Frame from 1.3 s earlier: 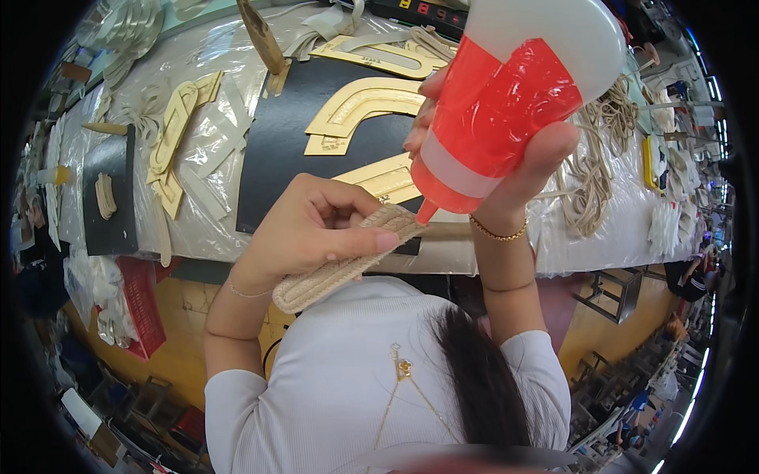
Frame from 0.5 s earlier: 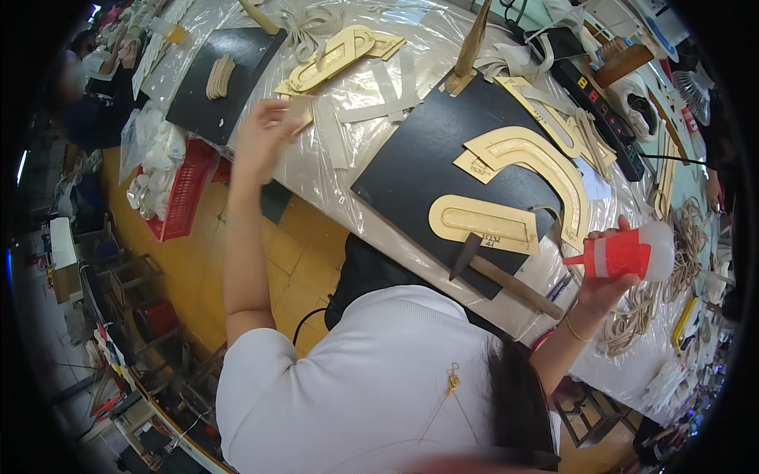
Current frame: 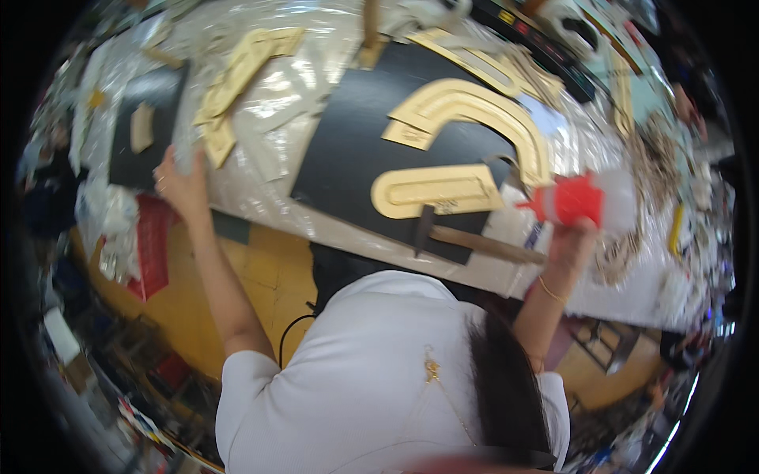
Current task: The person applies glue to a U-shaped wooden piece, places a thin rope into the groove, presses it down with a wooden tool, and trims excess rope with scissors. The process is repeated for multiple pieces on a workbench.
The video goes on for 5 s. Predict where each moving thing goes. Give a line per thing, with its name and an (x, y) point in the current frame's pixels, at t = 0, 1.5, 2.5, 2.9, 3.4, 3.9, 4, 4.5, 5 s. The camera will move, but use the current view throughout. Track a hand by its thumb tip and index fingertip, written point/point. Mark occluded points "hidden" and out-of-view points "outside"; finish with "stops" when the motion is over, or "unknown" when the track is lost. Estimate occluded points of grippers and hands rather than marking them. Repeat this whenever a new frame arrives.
glue bottle with red label: (584, 201) (620, 208) (583, 283) stops
grey fabric strip: (282, 117) (282, 117) (315, 123) (327, 140) (327, 137) (360, 166) (359, 170) (403, 205) (482, 199)
grey fabric strip: (297, 85) (297, 85) (300, 116) (311, 114) (302, 112) (288, 95) stops
grey fabric strip: (316, 68) (316, 68) (316, 68) (321, 89) (318, 87) (330, 117) (325, 120) (307, 77) (318, 66)
left hand: (202, 150)/(175, 148) (284, 125)/(268, 116) (298, 124)/(296, 119) (301, 94)/(297, 75) (290, 98)/(284, 83) (298, 101)/(281, 87) (313, 111)/(290, 98) (308, 61)/(283, 43) (366, 137)/(347, 109)
right hand: (580, 223)/(582, 170) (604, 216)/(622, 188) (325, 136)/(316, 114) (331, 152)/(322, 146) (338, 162)/(326, 155) (370, 186)/(350, 174) (373, 189)/(353, 179) (425, 234)/(410, 224) (480, 203)/(478, 194)

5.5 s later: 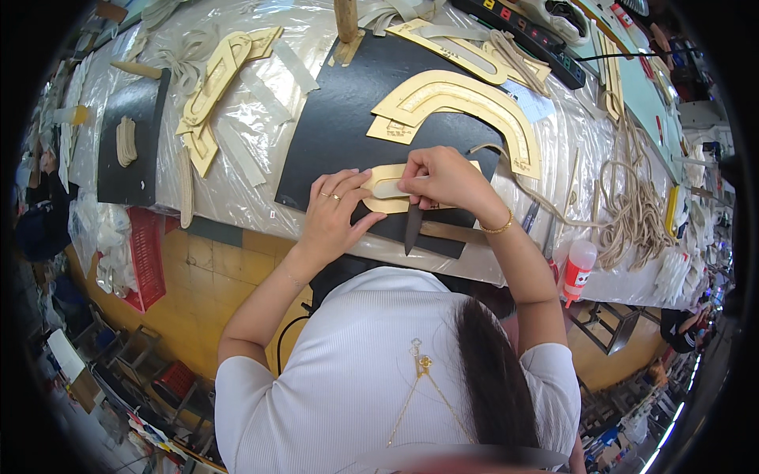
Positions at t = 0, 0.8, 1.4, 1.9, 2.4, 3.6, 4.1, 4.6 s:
grey fabric strip: (401, 188) (401, 188) (400, 188) (403, 188) (420, 187) (441, 151) stops
straight slotted wooden template: (413, 187) (413, 187) (413, 187) (413, 187) (421, 187) (428, 185) (427, 152) (433, 153)
long beige rope: (536, 198) (536, 198) (536, 198) (536, 198) (536, 198) (536, 198) (566, 206) (532, 209)
left hand: (380, 216)/(368, 191) (378, 216)/(382, 191) (376, 217)/(386, 191) (375, 216)/(386, 190) (375, 216)/(383, 192) (377, 223)/(397, 203) (373, 180)/(408, 160) (474, 192)/(485, 171)
right hand: (403, 185)/(412, 189) (409, 183)/(416, 190) (409, 181)/(414, 189) (415, 184)/(421, 188) (453, 185)/(462, 188) (481, 187)/(481, 160) (507, 156)/(489, 156) (491, 199)/(493, 179)

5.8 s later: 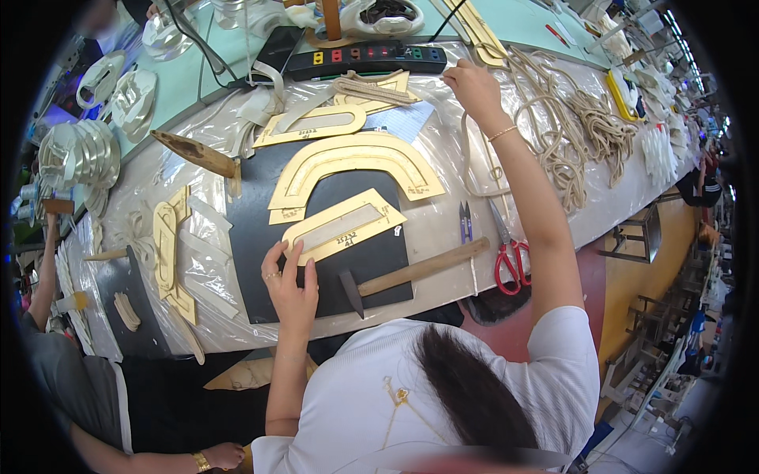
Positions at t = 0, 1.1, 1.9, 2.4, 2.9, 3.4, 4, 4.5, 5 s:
long beige rope: (466, 148) (467, 135) (478, 148) (480, 142) (484, 130) (455, 182) (448, 202) (449, 196) (389, 225)
left hand: (311, 263)/(301, 241) (310, 269)/(302, 250) (313, 267)/(305, 248) (313, 268)/(306, 249) (313, 268)/(305, 248) (309, 266)/(292, 243) (316, 263)/(307, 249) (318, 262)/(309, 244) (335, 278)/(300, 244)
right hand: (446, 79)/(447, 77) (447, 60)/(442, 63) (443, 84)/(446, 85) (443, 74)/(444, 75) (457, 63)/(459, 65) (387, 134)/(381, 141) (318, 230)/(326, 219) (334, 222)/(336, 215) (341, 263)/(324, 225)

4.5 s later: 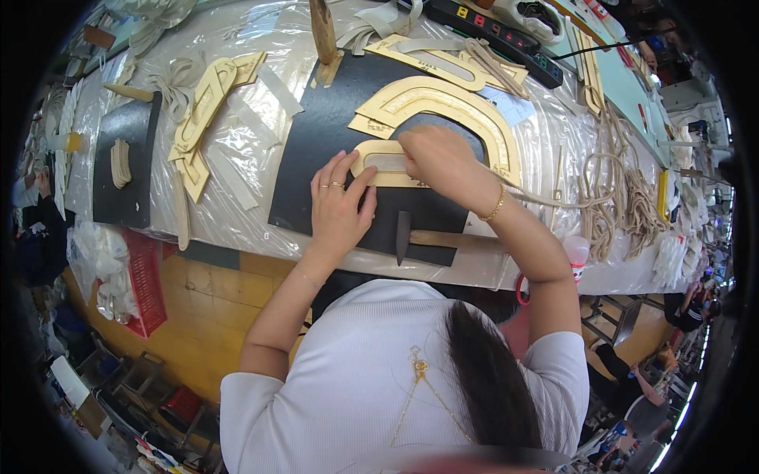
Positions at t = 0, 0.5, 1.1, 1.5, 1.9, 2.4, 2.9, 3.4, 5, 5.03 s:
grey fabric strip: (389, 162) (389, 162) (389, 162) (389, 162) (389, 162) (389, 162) (417, 164) (402, 168) (398, 174) (398, 174)
long beige rope: (510, 192) (467, 187) (459, 196) (439, 198) (437, 195) (487, 184) (490, 203) (480, 208) (460, 187) (460, 187)
left hand: (369, 190)/(372, 169) (405, 211)/(390, 159) (401, 213)/(403, 177) (393, 204)/(395, 186) (395, 197)/(393, 183) (374, 181)/(366, 141) (402, 188)/(405, 135) (391, 198)/(384, 148) (472, 336)/(443, 382) (474, 316)/(447, 378)
right hand: (409, 159)/(414, 154) (428, 199)/(431, 154) (424, 193)/(422, 187) (415, 204)/(418, 187) (417, 201)/(418, 185) (459, 180)/(464, 167) (467, 195)/(477, 185) (456, 201)/(466, 190) stops

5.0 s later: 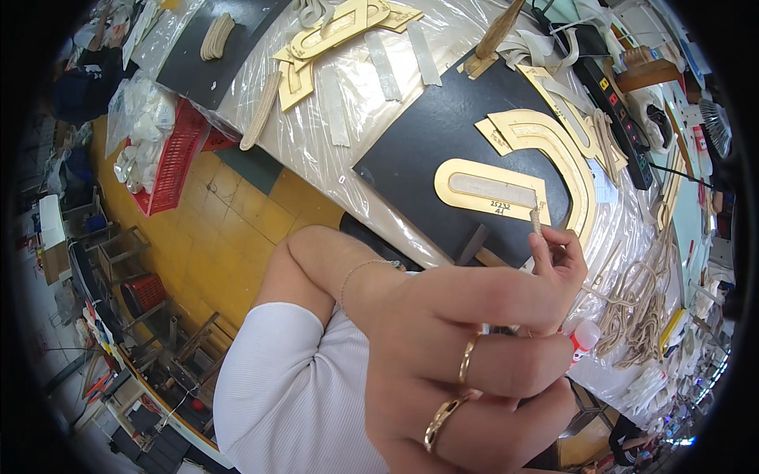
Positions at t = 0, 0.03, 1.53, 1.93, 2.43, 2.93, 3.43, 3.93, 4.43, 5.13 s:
grey fabric strip: (492, 190) (492, 190) (471, 144) (488, 179) hidden hidden hidden hidden hidden hidden
straight slotted wooden template: (492, 190) (492, 190) (487, 142) (503, 183) (495, 177) (495, 177) (495, 177) (495, 177) (492, 177) (489, 181)
long beige rope: (538, 231) (539, 231) (547, 251) (537, 229) (542, 226) (541, 224) (545, 229) (550, 231) (554, 236) (570, 243)
left hand: (580, 364)/(562, 395) (587, 349)/(567, 392) (499, 122)/(495, 122) (469, 173)/(473, 179) (436, 198)/(448, 170) (444, 206)/(458, 170) (444, 203)/(463, 167) (444, 199)/(461, 167) (465, 209)/(485, 185) (469, 209)/(494, 187)
right hand: (531, 236)/(539, 234) (531, 236)/(539, 234) (542, 233)/(553, 233) (526, 215)/(536, 210) (477, 179)/(484, 177) (476, 179)/(482, 177) (486, 186)/(489, 182) (493, 190)/(493, 187) (497, 196)/(499, 190) (519, 216)/(521, 209)

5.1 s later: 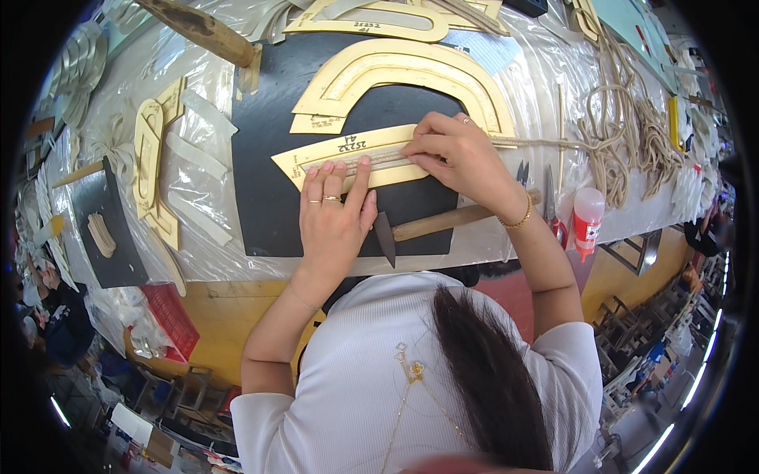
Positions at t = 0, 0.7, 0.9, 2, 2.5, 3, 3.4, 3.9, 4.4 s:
straight slotted wooden template: (356, 160) (358, 160) (358, 160) (366, 176) (405, 217) (425, 234) (427, 232) (420, 231) (337, 173)
long beige rope: (496, 141) (506, 143) (506, 142) (482, 122) (523, 155) (529, 147) stops
red-handled scissors: (553, 218) (553, 218) (553, 218) (549, 224) (515, 260) (507, 217) (507, 212) (509, 227) (541, 225)
left hand: (366, 193)/(368, 158) (406, 192)/(400, 152) (408, 190)/(403, 150) (413, 165)/(400, 138) (472, 203)/(466, 188) (483, 223)/(481, 194) (488, 214)/(472, 193) (480, 224)/(470, 193) (389, 162)/(379, 148)
right hand: (416, 160)/(412, 153) (432, 159)/(430, 148) (430, 157)/(430, 147) (545, 246)/(567, 223) (511, 311)/(503, 254) (484, 270)/(530, 209) (484, 260)/(525, 213) (483, 260)/(515, 231) (533, 247)/(551, 236)

